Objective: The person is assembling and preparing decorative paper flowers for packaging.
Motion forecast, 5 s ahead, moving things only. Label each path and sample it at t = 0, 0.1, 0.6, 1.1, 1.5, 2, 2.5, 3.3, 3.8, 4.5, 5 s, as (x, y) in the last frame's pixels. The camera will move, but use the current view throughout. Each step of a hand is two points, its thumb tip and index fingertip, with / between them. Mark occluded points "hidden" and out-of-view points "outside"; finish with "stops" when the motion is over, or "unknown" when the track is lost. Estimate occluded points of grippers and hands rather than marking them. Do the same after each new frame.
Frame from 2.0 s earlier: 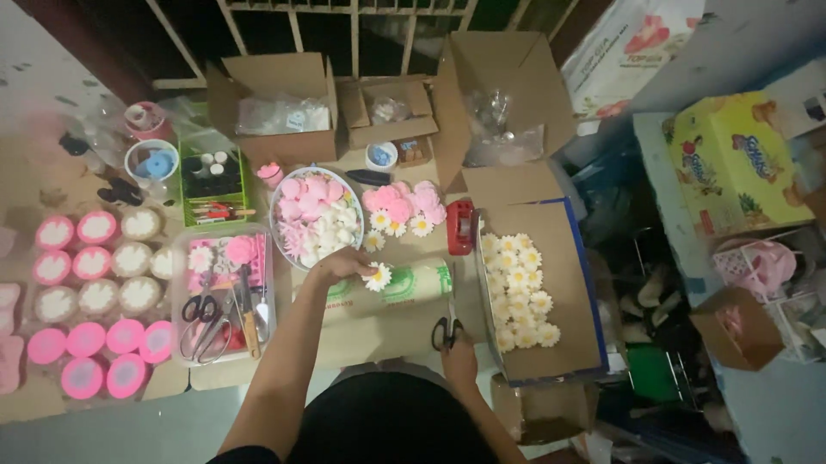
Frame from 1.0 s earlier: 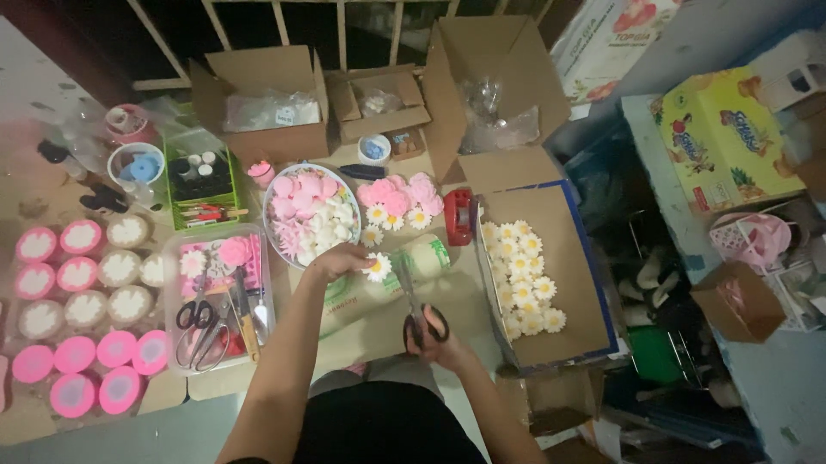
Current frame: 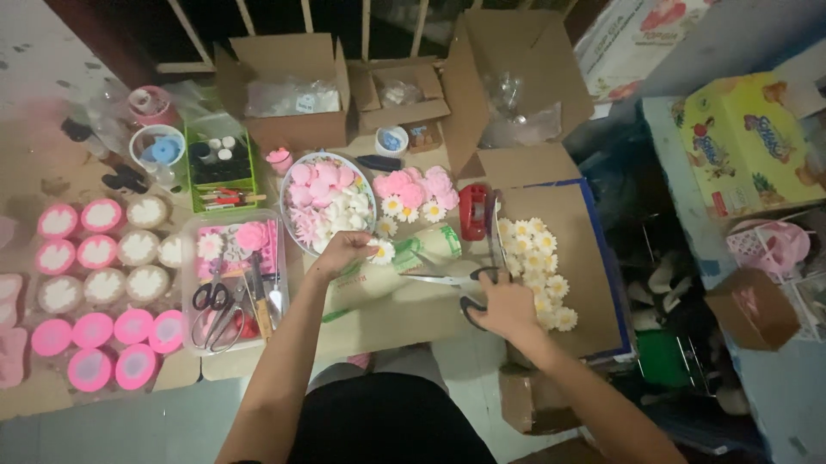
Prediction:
white daisy with yellow center: (382, 251) (382, 250) (379, 246) (369, 236) (370, 235) (379, 194) (425, 196) (500, 198) (534, 210) (520, 192) (501, 193)
large black-handled scissors: (461, 282) (450, 280) (452, 291) (413, 301) (388, 297) (468, 312) (490, 303) stops
left hand: (377, 249)/(378, 247) (377, 249)/(380, 246) (374, 246)/(374, 243) (364, 234)/(365, 232) (364, 231)/(364, 229) (367, 195)/(372, 191) (411, 191)/(416, 189) (500, 185)/(508, 186) (533, 195)/(526, 181) (505, 186)/(512, 177) (498, 193)/(496, 173)
right hand: (465, 309)/(479, 275) (458, 301)/(471, 271) (461, 314)/(476, 288) (427, 323)/(438, 297) (387, 316)/(404, 309) (458, 324)/(469, 326) (461, 252)/(462, 249) (506, 211)/(499, 192) (527, 210)/(539, 179) (560, 192)/(546, 169) (540, 191)/(536, 202)

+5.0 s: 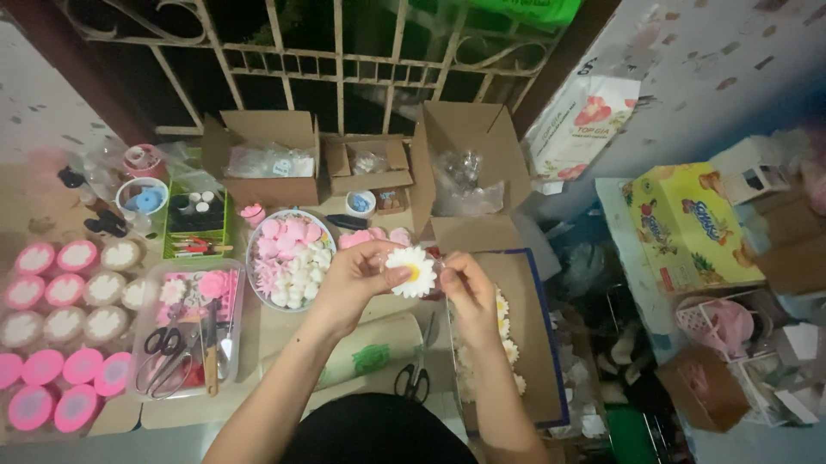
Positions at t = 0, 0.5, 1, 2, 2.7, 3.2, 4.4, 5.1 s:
white daisy with yellow center: (412, 272) (414, 281) (422, 298) (424, 268) (415, 274) (423, 286) (424, 299) (399, 273)
left hand: (405, 273)/(408, 254) (407, 284)/(413, 264) (417, 300)/(424, 281) (413, 287)/(408, 259) (410, 282)/(409, 259) (414, 292)/(416, 272) (417, 306)/(427, 289) (391, 271)/(422, 255)
right hand: (446, 272)/(446, 281) (426, 279)/(424, 273) (412, 288)/(404, 292) (434, 282)/(437, 268) (436, 274)/(444, 266) (441, 259)/(442, 257) (422, 279)/(395, 285) (429, 299)/(434, 280)

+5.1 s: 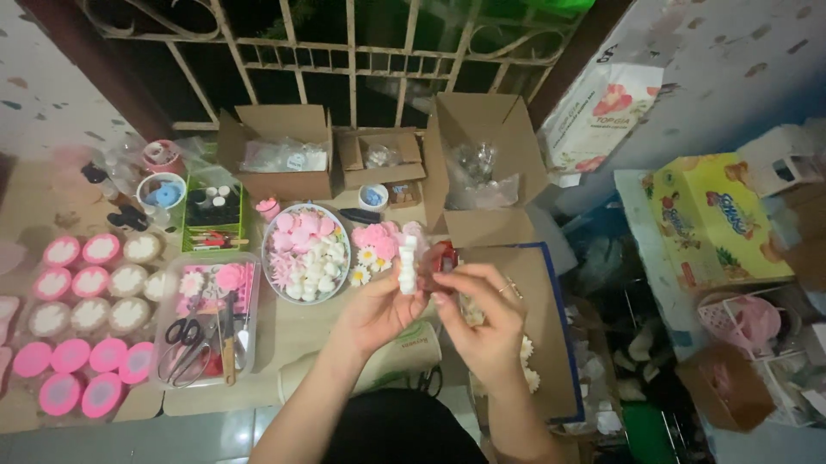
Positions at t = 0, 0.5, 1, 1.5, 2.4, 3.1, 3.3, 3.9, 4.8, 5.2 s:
white daisy with yellow center: (408, 267) (412, 269) (409, 264) (408, 282) (422, 310) (419, 293) (421, 299) (417, 308) (434, 370) (437, 371)
left hand: (400, 265)/(432, 249) (402, 268)/(426, 252) (400, 266)/(423, 248) (396, 280)/(431, 250) (414, 298)/(430, 281) (416, 308)/(400, 240) (417, 316)/(405, 244) (414, 318)/(424, 266) (413, 372)/(440, 349) (415, 371)/(443, 352)
right hand: (438, 295)/(443, 276) (436, 281)/(442, 274) (414, 296)/(428, 282) (433, 284)/(440, 286) (428, 310)/(445, 291) (450, 292)/(442, 280) (447, 284)/(447, 282) (437, 292)/(431, 285) (438, 334)/(444, 331) (432, 330)/(434, 314)

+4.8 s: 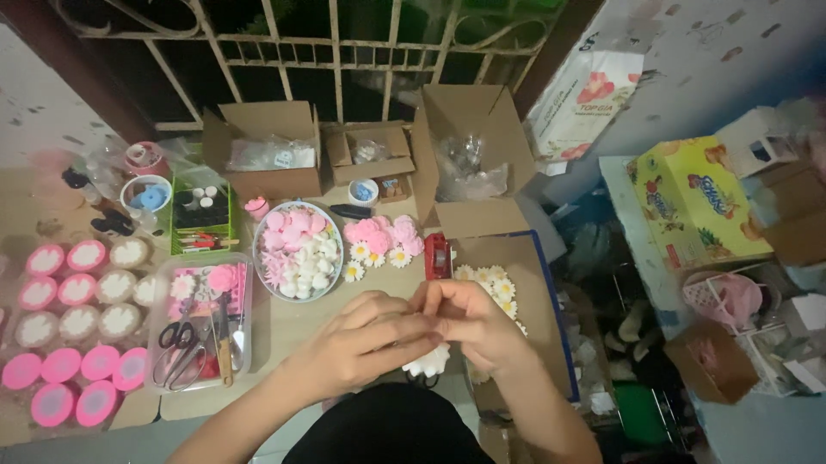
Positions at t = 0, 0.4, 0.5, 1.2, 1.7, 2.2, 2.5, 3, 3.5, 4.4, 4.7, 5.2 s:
white daisy with yellow center: (427, 358) (430, 360) (428, 344) (461, 303) (540, 283) (496, 276) (483, 276) stops
green-printed roll of cling film: (355, 384) (355, 384) (355, 384) (355, 384) (355, 384) (355, 384) (355, 384) (355, 384) (350, 362) (323, 333) stops
left hand: (406, 361)/(432, 337) (408, 361)/(434, 340) (409, 350)/(433, 329) (452, 317)/(460, 268) (522, 286)/(507, 239) (283, 314)/(271, 303) (226, 380)/(211, 377) (236, 394)/(227, 392) (271, 373)/(281, 391) (277, 348)/(272, 342) (272, 348)/(267, 342) (265, 340)/(252, 320)
right hand: (430, 323)/(435, 320) (424, 319)/(425, 304) (431, 291)/(424, 285) (468, 313)/(473, 294) (543, 286)/(537, 277) (497, 272)/(503, 267) (486, 274)/(490, 269) (495, 264)/(495, 260) (409, 329)/(420, 313) (357, 322)/(358, 305) (309, 330)/(310, 320) (319, 323)/(317, 319)

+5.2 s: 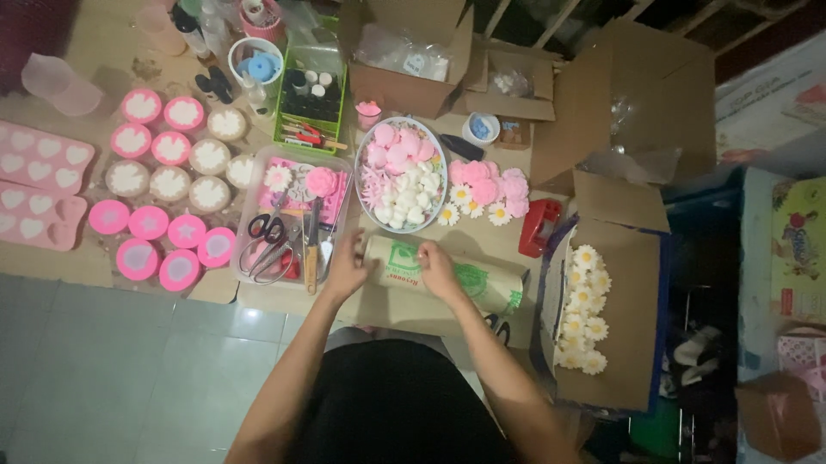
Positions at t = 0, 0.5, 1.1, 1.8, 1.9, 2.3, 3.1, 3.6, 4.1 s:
white daisy with yellow center: (448, 214) (448, 214) (448, 214) (448, 214) (448, 214) (446, 211) (410, 238) (398, 249) (400, 248)
left hand: (374, 260)/(362, 235) (396, 245)/(397, 241) (394, 253)/(397, 250) (399, 245)/(401, 243) (399, 244)/(404, 243) (400, 235)/(404, 235) (407, 239)/(406, 236) (399, 227)/(405, 224) (408, 235)/(408, 235)
right hand: (423, 257)/(422, 252) (430, 244)/(431, 247) (416, 270)/(418, 266) (445, 293)/(442, 247) (452, 233)/(453, 225) (440, 210)/(456, 214) (410, 236)/(404, 223) (414, 236)/(397, 236) (400, 255)/(407, 225)

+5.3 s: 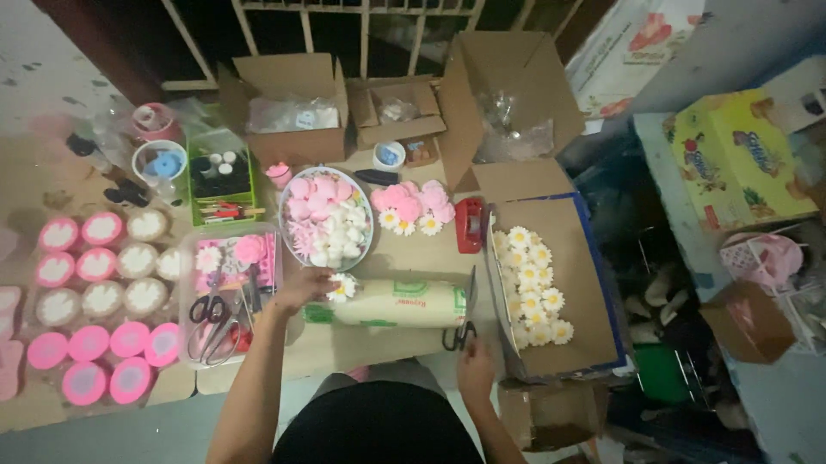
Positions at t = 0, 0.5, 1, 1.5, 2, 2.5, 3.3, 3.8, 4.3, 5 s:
white daisy with yellow center: (341, 287) (344, 273) (341, 268) (336, 264) (334, 267) (333, 258) (362, 233) (377, 249) (397, 273) (390, 274)
large black-handled scissors: (465, 324) (474, 367) (374, 339) (370, 313) (385, 304) (358, 305) (403, 331) (396, 332) stops
left hand: (338, 283)/(336, 276) (344, 267)/(343, 263) (345, 261)/(338, 259) (340, 259)/(338, 257) (341, 264)/(342, 257) (338, 255)/(342, 254) (359, 232)/(367, 230) (371, 243)/(379, 243) (395, 265)/(392, 248) (388, 248)/(410, 254)
right hand: (467, 340)/(469, 341) (483, 378)/(471, 385) (410, 328)/(389, 372) (395, 311)/(387, 329) (411, 323)/(416, 293) (380, 323)/(387, 301) (410, 325)/(411, 316) (414, 265)/(418, 269) (407, 273)/(404, 258) (427, 256)/(411, 244)

